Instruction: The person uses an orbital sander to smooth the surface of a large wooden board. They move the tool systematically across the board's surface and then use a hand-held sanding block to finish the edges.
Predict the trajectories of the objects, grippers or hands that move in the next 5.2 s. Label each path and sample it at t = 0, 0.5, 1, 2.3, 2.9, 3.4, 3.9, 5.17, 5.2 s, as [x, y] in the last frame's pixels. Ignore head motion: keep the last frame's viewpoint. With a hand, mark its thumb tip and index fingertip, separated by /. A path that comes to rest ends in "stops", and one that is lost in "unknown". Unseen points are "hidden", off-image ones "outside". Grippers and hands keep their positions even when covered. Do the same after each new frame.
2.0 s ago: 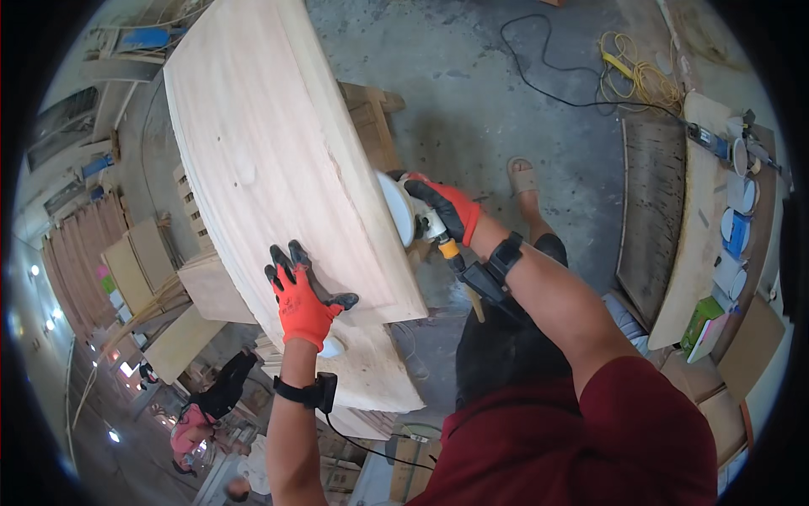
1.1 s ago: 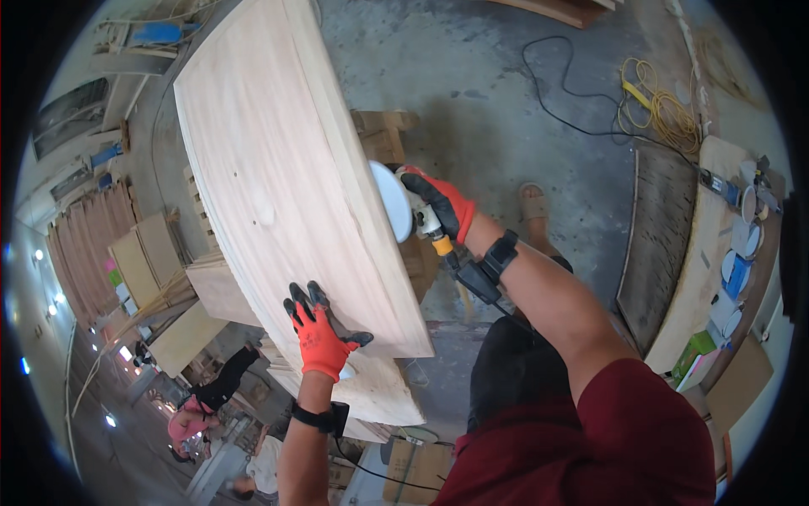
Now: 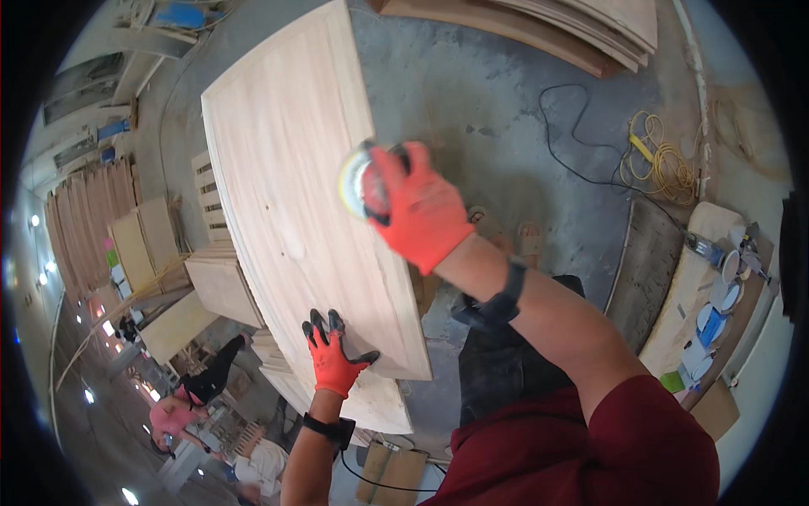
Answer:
pneumatic orbital sander: [367, 185] [412, 165] [345, 124] [336, 37] [367, 25] [376, 37] [336, 28] [287, 56] [285, 51]
left hand: [373, 360]/[331, 315] [324, 277]/[287, 224] [325, 279]/[288, 234] [333, 288]/[290, 237] [334, 292]/[294, 246] [337, 286]/[300, 250] [340, 286]/[301, 249] [339, 258]/[302, 249] [339, 265]/[302, 261]
right hand: [379, 219]/[379, 151] [412, 146]/[406, 139] [352, 159]/[352, 97] [339, 62]/[352, 10] [367, 20]/[384, 9] [379, 16]/[378, 23] [349, 37]/[326, 15] [298, 61]/[268, 46] [294, 51]/[264, 34]

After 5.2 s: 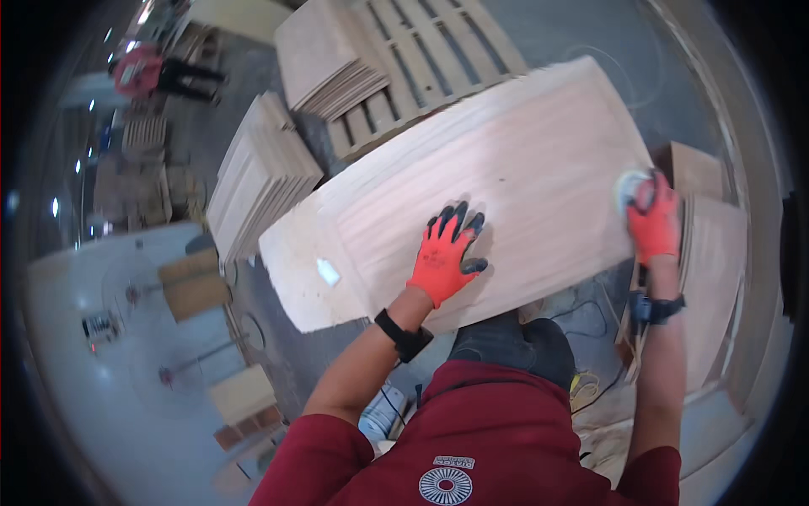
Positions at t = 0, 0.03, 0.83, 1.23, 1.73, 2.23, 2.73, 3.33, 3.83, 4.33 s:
pneumatic orbital sander: [638, 194] [642, 186] [590, 216] [697, 262] [679, 306] [684, 301] [671, 223] [617, 243] [638, 241] [660, 239]
small white glue bottle: [327, 271] [327, 271] [314, 249] [557, 221] [616, 234] [615, 233] [540, 200] [533, 196] [525, 193] [519, 190]
left hand: [471, 265]/[465, 223] [464, 267]/[453, 226] [318, 251]/[313, 241] [556, 235]/[555, 208] [620, 247]/[620, 226] [622, 243]/[622, 225] [552, 202]/[550, 196] [550, 196]/[545, 189] [547, 192]/[543, 191] [542, 191]/[539, 187]
right hand: [633, 206]/[650, 174] [641, 197]/[660, 165] [583, 248]/[593, 201] [691, 275]/[717, 250] [673, 319]/[698, 296] [677, 315]/[703, 290] [662, 247]/[680, 210] [607, 279]/[617, 237] [631, 267]/[641, 226] [653, 266]/[664, 224]

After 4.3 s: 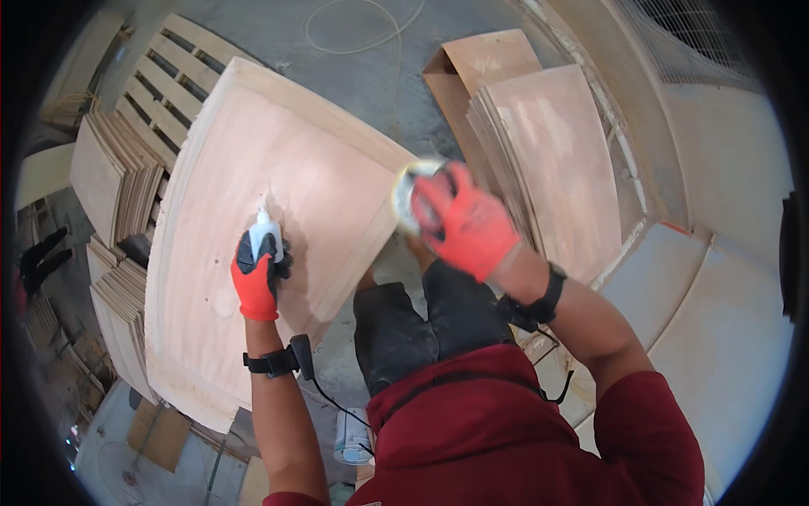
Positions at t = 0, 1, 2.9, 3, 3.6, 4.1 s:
pneumatic orbital sander: [423, 197] [282, 192] [452, 125] [452, 128] [464, 114] [434, 93]
large curved wooden board: [263, 228] [263, 228] [75, 241] [71, 255] [233, 247] [270, 243]
small white glue bottle: [265, 235] [189, 365] hidden hidden [217, 394] [217, 394]
left hand: [267, 239]/[269, 231] [185, 370]/[185, 363] [91, 393]/[91, 377] [92, 400]/[94, 379] [266, 333]/[264, 322] [321, 338]/[314, 332]
right hand: [433, 229]/[417, 181] [298, 210]/[271, 164] [467, 152]/[459, 85] [468, 145]/[459, 80] [481, 123]/[458, 72] [436, 87]/[423, 62]

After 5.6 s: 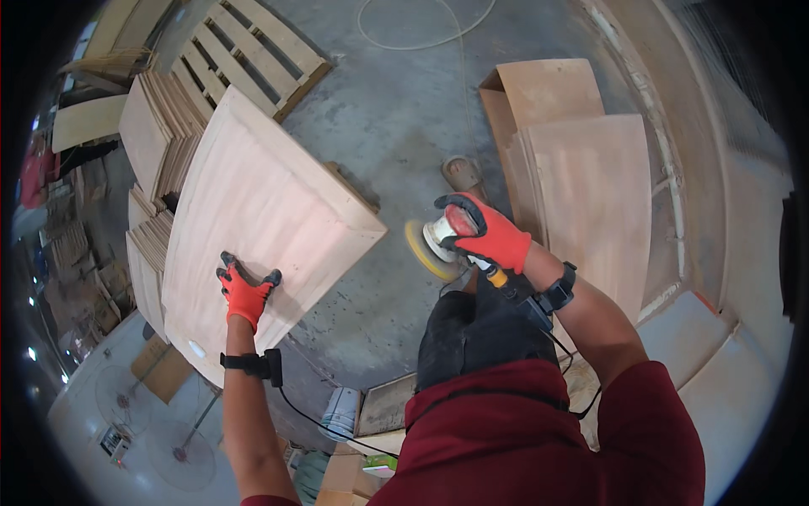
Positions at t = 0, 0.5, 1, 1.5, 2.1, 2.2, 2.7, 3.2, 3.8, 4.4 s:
pneumatic orbital sander: [444, 239] [301, 118] [240, 63] [283, 88] [252, 85] [273, 89] [272, 109] [279, 143] [311, 175] [340, 198]
left hand: [271, 281]/[228, 258] [292, 289]/[237, 265] [300, 291]/[237, 267] [300, 304]/[246, 278] [295, 305]/[246, 281] [295, 305]/[245, 281] [290, 310]/[243, 282] [287, 308]/[241, 281] [282, 306]/[235, 277] [275, 305]/[234, 277]
right hand: [447, 246]/[438, 203] [303, 123]/[303, 88] [250, 73]/[238, 40] [281, 70]/[276, 73] [257, 88]/[259, 63] [269, 83]/[275, 76] [278, 118]/[279, 82] [293, 167]/[275, 117] [329, 204]/[305, 153] [356, 229]/[341, 173]

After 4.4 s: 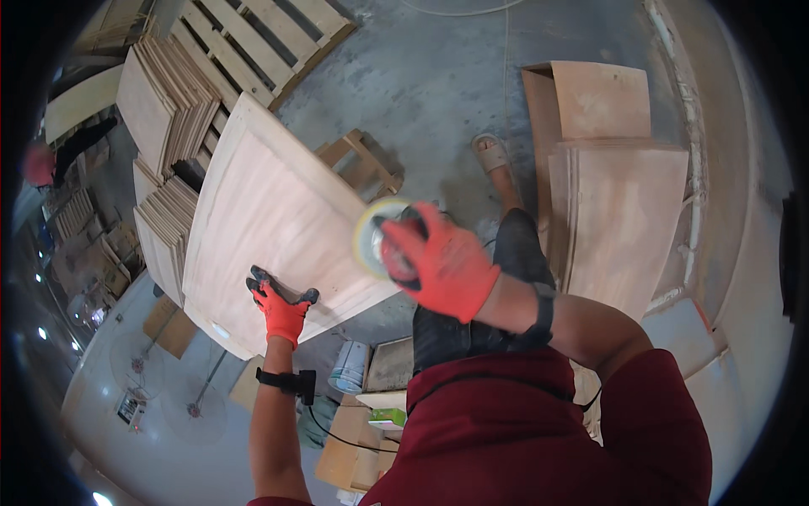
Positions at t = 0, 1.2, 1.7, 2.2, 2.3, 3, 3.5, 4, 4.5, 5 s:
pneumatic orbital sander: [391, 242] [405, 266] [385, 258] [339, 283] [357, 260] [373, 262] [267, 333] [358, 276] [488, 290] [483, 320]
small white glue bottle: [220, 331] [220, 331] [220, 331] [220, 331] [220, 331] [220, 331] [220, 331] [208, 323] [200, 339] [334, 298]
left hand: [307, 302]/[262, 275] [289, 313]/[245, 291] [288, 313]/[249, 293] [288, 314]/[251, 291] [290, 314]/[253, 291] [220, 333]/[219, 330] [218, 316]/[211, 314] [218, 309]/[211, 308] [205, 319]/[205, 307] [345, 282]/[346, 256]
right hand: [405, 271]/[392, 215] [421, 284]/[399, 246] [396, 287]/[376, 247] [355, 299]/[332, 272] [368, 282]/[354, 248] [378, 274]/[379, 244] [278, 347]/[260, 329] [365, 295]/[367, 261] [482, 301]/[523, 276] [477, 334]/[510, 308]

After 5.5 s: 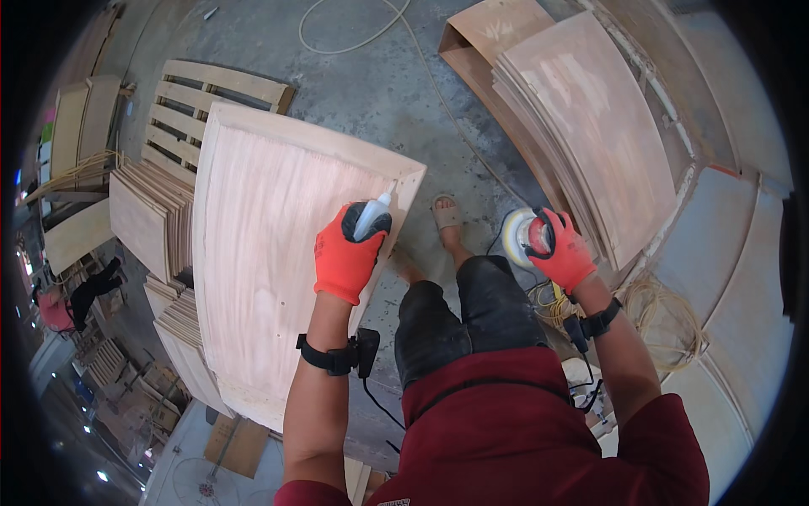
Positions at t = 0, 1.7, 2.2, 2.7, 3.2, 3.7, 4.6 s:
pneumatic orbital sander: [530, 238] [400, 188] [380, 231] [458, 181] [428, 199] [335, 325] [311, 325]
large curved wooden board: [284, 247] [284, 247] [284, 247] [284, 247] [284, 247] [284, 247] [305, 251]
small white glue bottle: [373, 215] [275, 277] [273, 277] [272, 274] [276, 267] [239, 374] hidden
left hand: [382, 231]/[371, 211] [282, 269]/[284, 258] [275, 267]/[284, 259] [272, 270]/[282, 260] [295, 265]/[286, 243] [252, 364]/[246, 352] [228, 323]/[203, 314]
right hand: [533, 256]/[544, 209] [417, 215]/[405, 155] [394, 259]/[368, 218] [457, 207]/[483, 155] [440, 213]/[427, 161] [353, 339]/[322, 313] [324, 339]/[301, 314]

